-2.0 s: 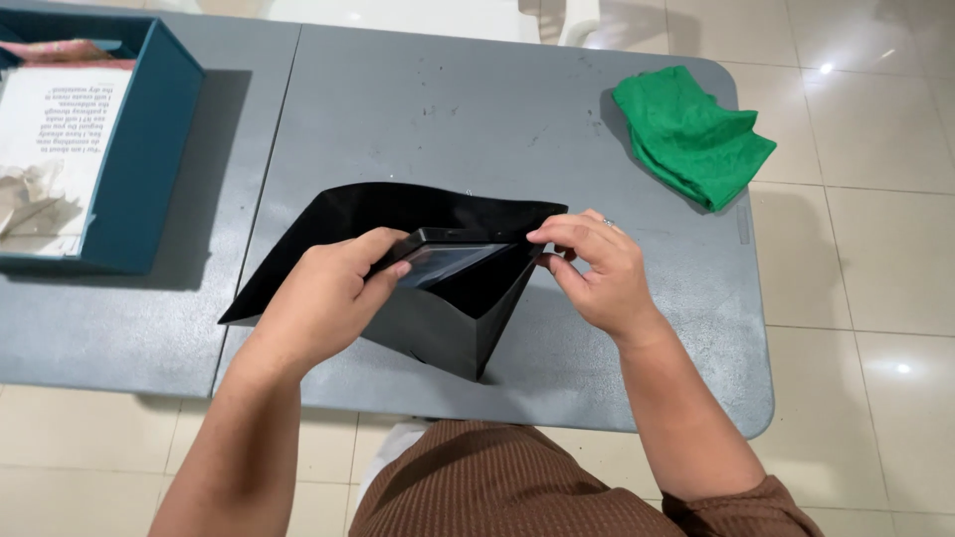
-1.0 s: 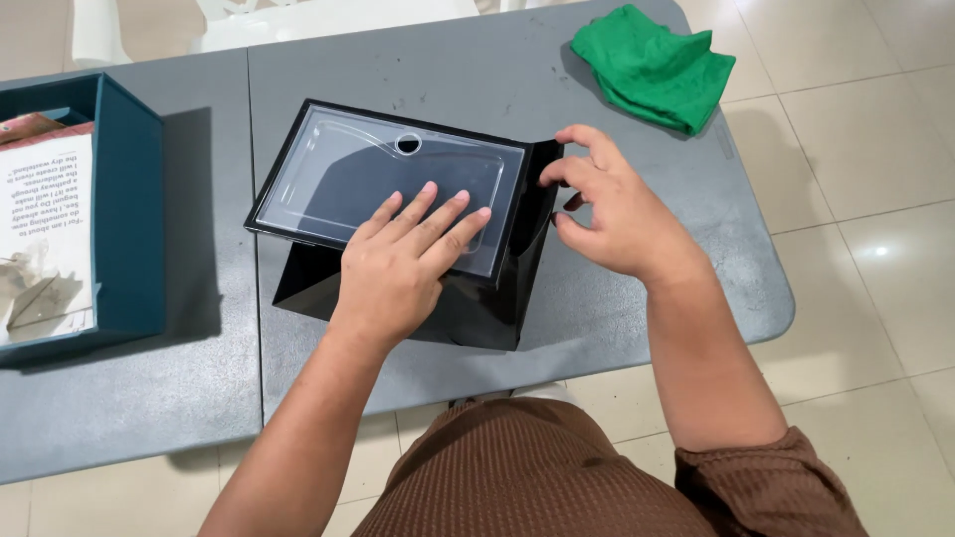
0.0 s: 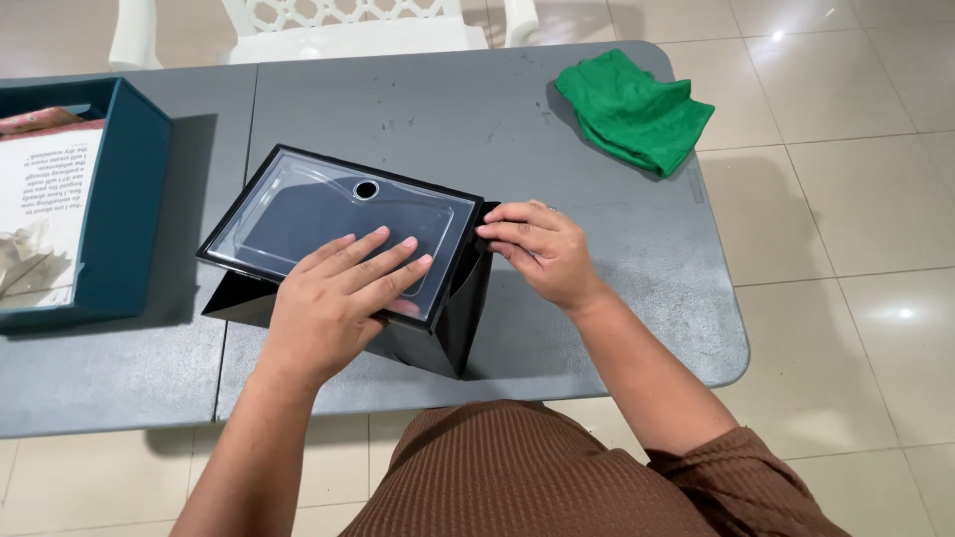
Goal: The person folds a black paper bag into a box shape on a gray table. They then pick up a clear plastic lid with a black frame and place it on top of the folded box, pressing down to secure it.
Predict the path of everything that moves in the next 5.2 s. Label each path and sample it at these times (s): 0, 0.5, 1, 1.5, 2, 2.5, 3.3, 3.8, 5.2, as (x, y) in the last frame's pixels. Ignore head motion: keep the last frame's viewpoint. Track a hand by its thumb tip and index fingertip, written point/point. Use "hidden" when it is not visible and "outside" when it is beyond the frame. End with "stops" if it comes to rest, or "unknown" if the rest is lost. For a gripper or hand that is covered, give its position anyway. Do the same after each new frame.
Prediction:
clear plastic lid with black frame: (346, 234) (354, 236) (357, 240) (357, 238) (360, 212) (370, 231) (413, 285) (397, 263) (410, 268)
black foldable box body: (388, 295) (391, 297) (393, 298) (397, 301) (414, 295) (424, 308) (391, 325) (391, 325) (378, 322)
left hand: (391, 296)/(425, 256) (411, 310)/(432, 264) (417, 312)/(432, 265) (402, 316)/(434, 266) (352, 263)/(365, 231) (303, 259)/(317, 243) (381, 268)/(391, 258) (362, 241)/(373, 234) (400, 228)/(392, 223)
right hand: (491, 246)/(483, 229) (494, 245)/(486, 237) (500, 246)/(490, 239) (502, 247)/(493, 244) (505, 247)/(500, 243) (520, 256)/(519, 252) (466, 222)/(462, 212) (530, 247)/(521, 240) (478, 220)/(466, 202)

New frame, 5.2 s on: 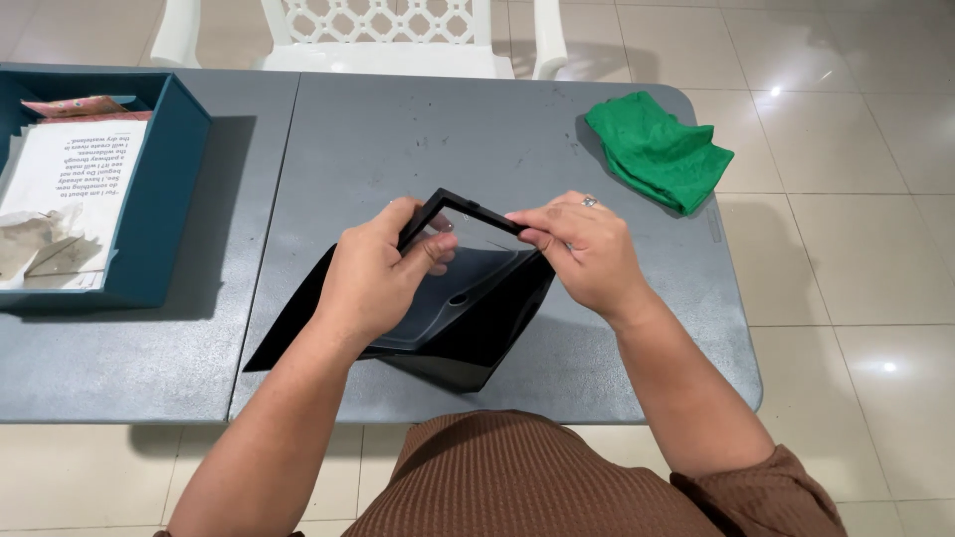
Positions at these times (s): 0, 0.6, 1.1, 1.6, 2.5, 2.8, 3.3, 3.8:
clear plastic lid with black frame: (455, 276) (457, 271) (449, 261) (444, 261) (415, 260) (423, 261) (415, 254) (418, 253)
black foldable box body: (418, 325) (420, 327) (408, 273) (409, 260) (401, 251) (403, 250) (417, 249) (420, 252)
left hand: (452, 237)/(441, 232) (452, 238)/(437, 237) (447, 298)/(471, 265) (450, 295)/(468, 275) (428, 290)/(446, 276) (427, 301)/(445, 284) (451, 311)/(465, 299) (447, 302)/(469, 298)
right hand: (522, 235)/(513, 218) (524, 229)/(516, 219) (501, 289)/(514, 270) (508, 299)/(525, 285) (532, 286)/(530, 278) (536, 282)/(533, 271) (540, 286)/(538, 275) (531, 289)/(537, 272)

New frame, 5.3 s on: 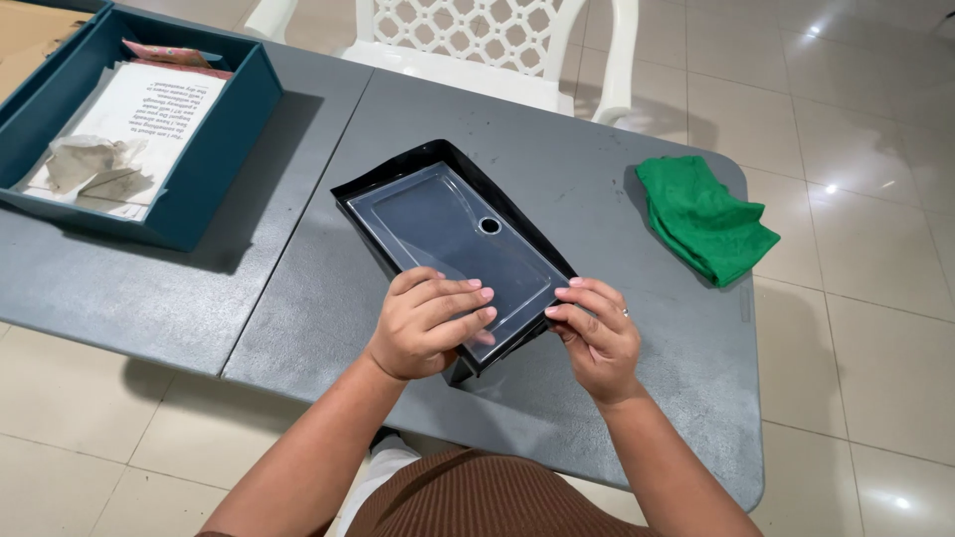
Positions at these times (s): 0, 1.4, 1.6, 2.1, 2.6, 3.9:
clear plastic lid with black frame: (452, 257) (453, 241) (457, 240) (464, 235) (468, 238) (413, 133)
black foldable box body: (455, 254) (479, 283) (479, 288) (480, 298) (480, 299) (475, 292)
left hand: (494, 333)/(489, 313) (522, 315)/(535, 250) (493, 309)/(526, 248) (455, 302)/(501, 259) (403, 318)/(415, 168) (378, 222)/(402, 206)
right hand: (544, 321)/(550, 311) (548, 320)/(559, 313) (549, 319)/(560, 308) (563, 313)/(569, 301) (574, 323)/(568, 312) (502, 328)/(519, 303)

